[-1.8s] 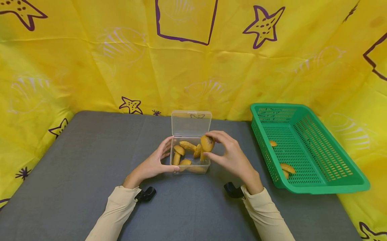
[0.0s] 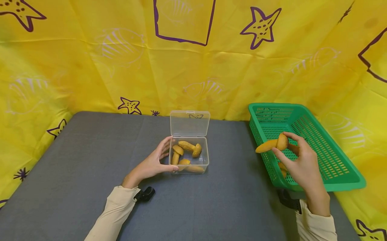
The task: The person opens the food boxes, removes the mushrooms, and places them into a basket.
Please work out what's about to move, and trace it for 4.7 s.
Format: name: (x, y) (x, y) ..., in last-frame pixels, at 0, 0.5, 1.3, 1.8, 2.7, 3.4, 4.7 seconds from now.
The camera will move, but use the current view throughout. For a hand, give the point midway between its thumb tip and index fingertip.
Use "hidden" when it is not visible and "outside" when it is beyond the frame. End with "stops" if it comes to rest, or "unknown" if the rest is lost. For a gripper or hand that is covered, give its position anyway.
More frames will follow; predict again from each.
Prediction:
yellow-brown mushroom: (273, 144) (288, 145) (287, 152) (284, 156) (276, 157) stops
right hand: (278, 142) (293, 143) (292, 150) (284, 154) (282, 152) (263, 148) (208, 149)

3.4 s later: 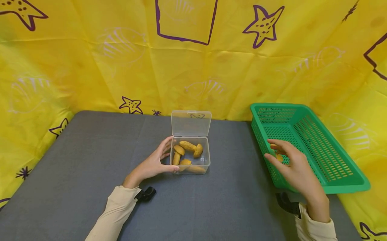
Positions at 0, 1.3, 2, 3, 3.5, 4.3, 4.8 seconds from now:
yellow-brown mushroom: (192, 167) (192, 167) (192, 167) (192, 167) (192, 167) (188, 162) (187, 158)
right hand: (265, 149) (210, 150) (194, 152) (183, 161) (181, 164) (180, 164) (181, 160)

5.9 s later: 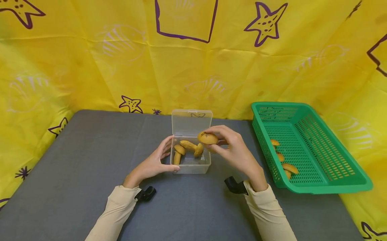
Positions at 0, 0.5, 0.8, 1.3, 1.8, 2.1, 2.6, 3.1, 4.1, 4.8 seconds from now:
yellow-brown mushroom: (208, 141) (234, 140) (248, 143) (265, 148) (285, 148) (291, 149) (303, 162) (300, 168) (296, 168) (296, 169)
right hand: (203, 141) (232, 139) (247, 142) (265, 147) (285, 146) (292, 146) (300, 158) (298, 164) (291, 164) (283, 163)

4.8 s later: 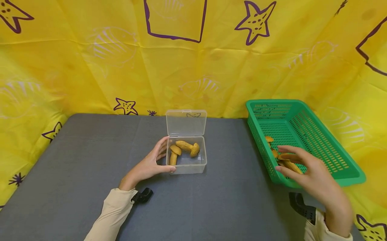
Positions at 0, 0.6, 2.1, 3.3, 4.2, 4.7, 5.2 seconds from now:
right hand: (276, 160) (260, 160) (193, 155) (179, 152) (181, 149) stops

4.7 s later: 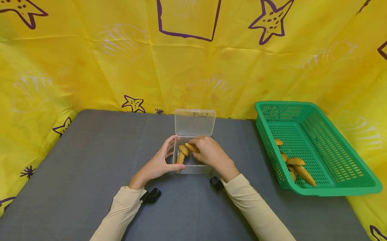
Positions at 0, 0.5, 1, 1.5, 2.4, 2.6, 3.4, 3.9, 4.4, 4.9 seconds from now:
yellow-brown mushroom: (192, 148) (191, 151) (196, 144) (207, 138) (241, 135) (248, 137) (279, 144) (301, 149) (304, 153) (300, 152)
right hand: (188, 150) (186, 149) (191, 141) (205, 136) (242, 132) (250, 134) (283, 142) (306, 148) (308, 153) (304, 154)

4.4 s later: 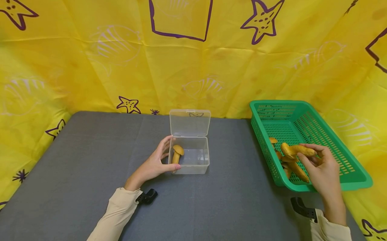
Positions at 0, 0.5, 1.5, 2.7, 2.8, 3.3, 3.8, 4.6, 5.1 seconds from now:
yellow-brown mushroom: (297, 151) (293, 150) (303, 155) (313, 172) stops
right hand: (301, 151) (297, 151) (293, 148) (260, 150) (256, 149) (235, 144) (214, 149) (187, 152) (181, 151)

